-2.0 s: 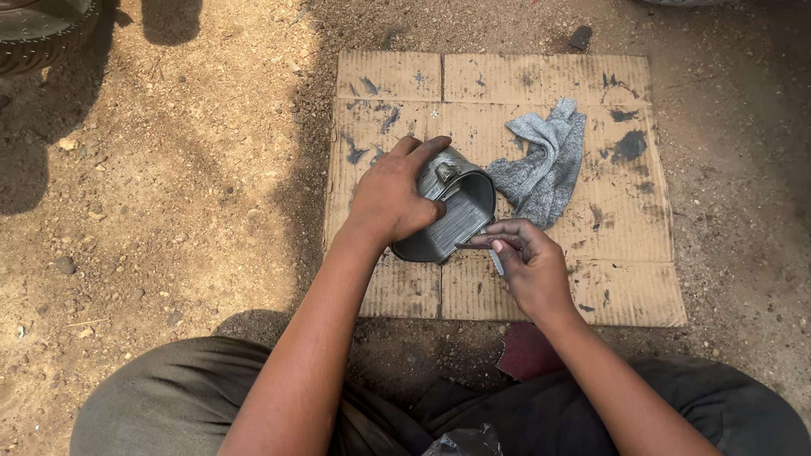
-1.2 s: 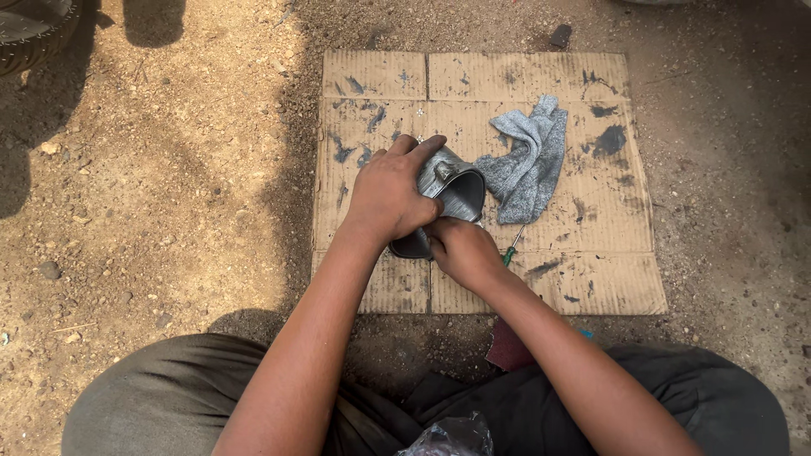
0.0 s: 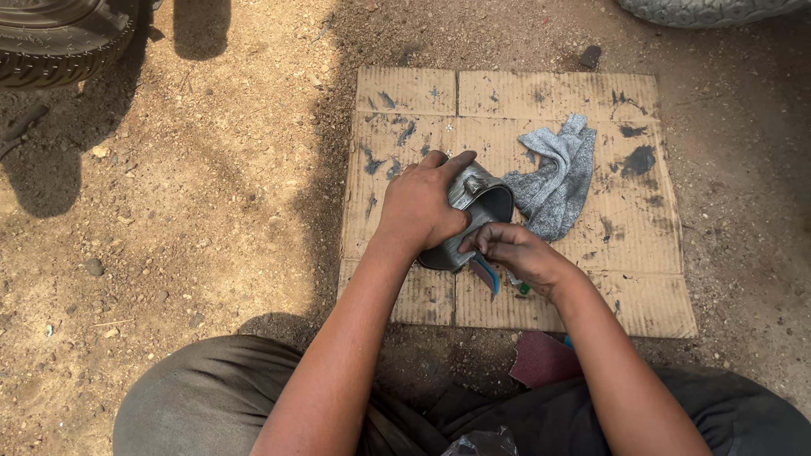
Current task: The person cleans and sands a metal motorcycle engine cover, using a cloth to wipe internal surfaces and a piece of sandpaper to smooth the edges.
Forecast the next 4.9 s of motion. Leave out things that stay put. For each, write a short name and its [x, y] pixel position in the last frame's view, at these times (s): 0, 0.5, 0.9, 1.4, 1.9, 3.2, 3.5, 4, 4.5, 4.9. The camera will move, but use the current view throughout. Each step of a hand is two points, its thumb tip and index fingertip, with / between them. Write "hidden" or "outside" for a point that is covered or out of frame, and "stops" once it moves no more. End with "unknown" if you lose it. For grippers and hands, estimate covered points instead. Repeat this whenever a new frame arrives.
folded maroon and blue sandpaper: [485, 272] [457, 318] [478, 256] [479, 234] [485, 224] [511, 226] [505, 217] [510, 209] [493, 228] [455, 261]
left hand: [456, 219]/[469, 152] [462, 207]/[467, 143] [463, 213]/[462, 145] [460, 217]/[467, 149] [463, 219]/[465, 154] [483, 225]/[502, 206] [482, 217]/[495, 193] [487, 211]/[498, 193] [476, 221]/[466, 130] [461, 222]/[458, 154]
right hand: [485, 252]/[481, 253] [481, 329]/[472, 292] [491, 263]/[484, 275] [488, 248]/[480, 231] [500, 259]/[478, 230] [521, 220]/[509, 202] [498, 231]/[506, 195] [513, 239]/[521, 231] [526, 243]/[511, 232] [474, 270]/[461, 238]

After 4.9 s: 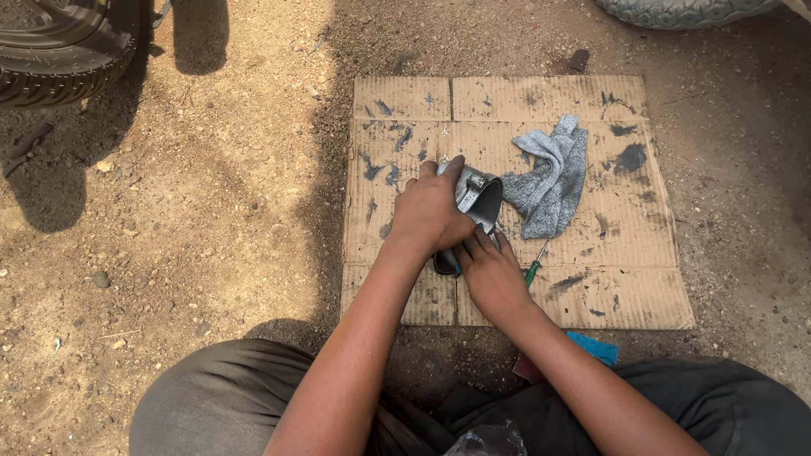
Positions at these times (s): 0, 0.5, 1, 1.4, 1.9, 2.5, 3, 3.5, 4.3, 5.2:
folded maroon and blue sandpaper: [455, 260] [452, 265] [449, 262] [447, 259] [448, 262] [445, 296] [462, 257] [450, 255] hidden [449, 275]
left hand: [460, 221]/[456, 155] [459, 226]/[466, 160] [465, 225]/[468, 161] [461, 220]/[475, 162] [462, 228]/[481, 176] [455, 220]/[469, 156] [454, 221]/[471, 161] [460, 220]/[477, 163] [457, 224]/[481, 150] [454, 218]/[463, 154]
right hand: [474, 268]/[461, 237] [472, 278]/[460, 242] [469, 266]/[464, 235] [464, 272]/[461, 236] [468, 279]/[457, 244] [457, 308]/[447, 272] [480, 273]/[470, 252] [473, 265]/[469, 250] [453, 271]/[453, 240] [461, 292]/[437, 260]

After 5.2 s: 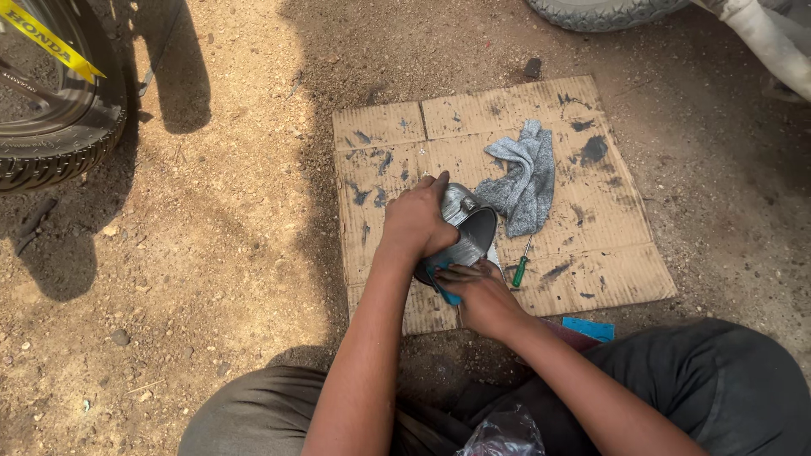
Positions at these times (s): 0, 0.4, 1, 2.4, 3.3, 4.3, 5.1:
metal engine cover: [461, 232] [463, 229] [469, 228] [447, 234] [450, 224] [454, 228] [467, 215]
grey cloth rag: [522, 179] [522, 179] [522, 179] [522, 179] [522, 179] [521, 190] [504, 207]
folded maroon and blue sandpaper: [447, 288] [448, 282] hidden [521, 277] [552, 245] [571, 267] [571, 267]
left hand: [443, 232]/[442, 173] [448, 229]/[440, 168] [453, 232]/[446, 177] [437, 222]/[420, 176] [437, 218]/[417, 170] [444, 223]/[426, 173] [457, 231]/[435, 175]
right hand: [461, 301]/[434, 275] [469, 298]/[442, 274] [461, 285]/[449, 259] [534, 285]/[521, 265] [568, 246]/[559, 223] [516, 242]/[517, 233] [465, 265]/[470, 259]

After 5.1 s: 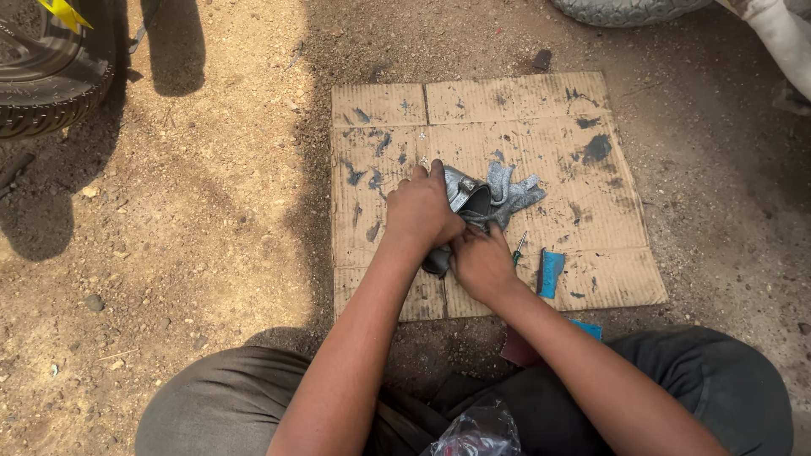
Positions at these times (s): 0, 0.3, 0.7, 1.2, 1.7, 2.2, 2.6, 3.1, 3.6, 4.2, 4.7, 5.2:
metal engine cover: [459, 206] [449, 206] [442, 205] [439, 205] [440, 213] [441, 214] [440, 214] [451, 221] [461, 222] stops
grey cloth rag: [499, 200] [487, 212] [570, 182] [567, 176] [538, 204] stops
folded maroon and blue sandpaper: [550, 274] [550, 274] [550, 274] [550, 274] [563, 270] [561, 240] [559, 228] [509, 223] [481, 233] [476, 233] [451, 266] hidden
left hand: [447, 222]/[429, 162] [438, 211]/[418, 148] [429, 200]/[405, 138] [428, 199]/[401, 142] [428, 205]/[403, 150] [429, 206]/[407, 152] [428, 205]/[409, 153] [444, 218]/[431, 154] [460, 231]/[444, 159] [464, 232]/[442, 161] [456, 232]/[439, 160] [463, 231]/[444, 161]
right hand: [454, 256]/[460, 251] [457, 276]/[460, 278] [627, 172]/[617, 172] [623, 162]/[603, 148] [556, 271]/[587, 271] [557, 267]/[572, 236] [559, 250]/[573, 224] [517, 239]/[522, 228] [478, 241]/[491, 237] [475, 244]/[479, 242] [465, 266]/[465, 263] [475, 248]/[473, 242]

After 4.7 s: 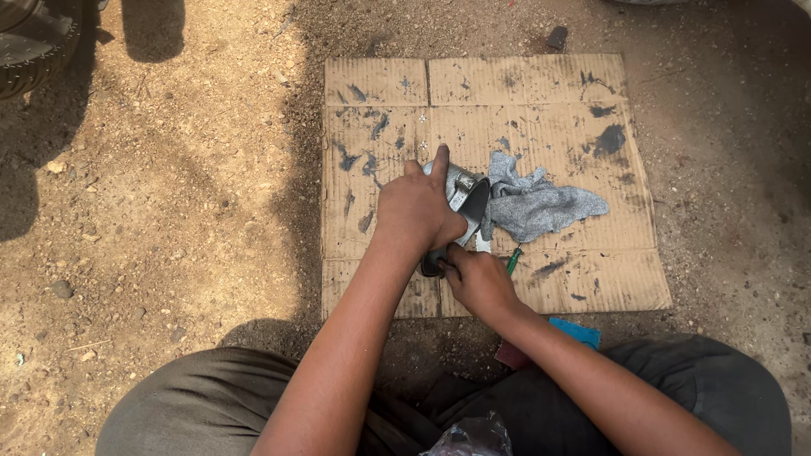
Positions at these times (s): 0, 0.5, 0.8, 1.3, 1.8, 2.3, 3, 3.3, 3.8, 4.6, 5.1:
grey cloth rag: [536, 204] [536, 204] [536, 204] [536, 204] [536, 204] [536, 204] [536, 204] [536, 204] [542, 203] [506, 208] [502, 220]
folded maroon and blue sandpaper: [442, 258] hidden hidden hidden hidden hidden [533, 203] [643, 168] [631, 201] [613, 251] [613, 251]
right hand: [456, 257]/[457, 254] [468, 239]/[466, 232] [455, 247]/[460, 247] [469, 236]/[471, 234] [454, 251]/[455, 248] [476, 239]/[480, 227] [539, 182]/[523, 191] [626, 173]/[633, 161] [592, 215]/[607, 195] [472, 264]/[470, 252] [467, 275]/[473, 266]

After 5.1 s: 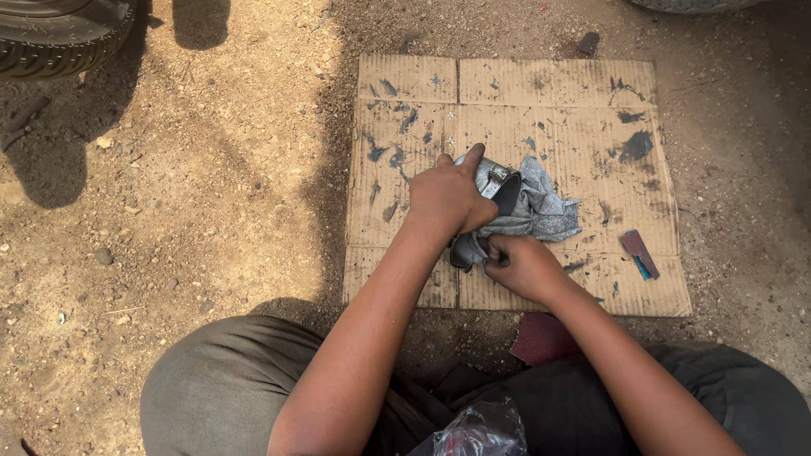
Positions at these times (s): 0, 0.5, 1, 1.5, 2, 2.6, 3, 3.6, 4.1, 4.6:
grey cloth rag: [530, 213] [572, 159] [560, 156] stops
folded maroon and blue sandpaper: [639, 255] [639, 255] [621, 235] [547, 217] [515, 239] [509, 219] [514, 215] [500, 228] [486, 240] [497, 226]
right hand: [490, 267]/[497, 259] [600, 178]/[605, 157] [617, 250]/[625, 220] [546, 220]/[548, 209] [509, 234]/[506, 218] [508, 227]/[518, 219] [512, 224]/[519, 224] [502, 232]/[511, 237] [483, 246]/[496, 252] [498, 231]/[503, 239]

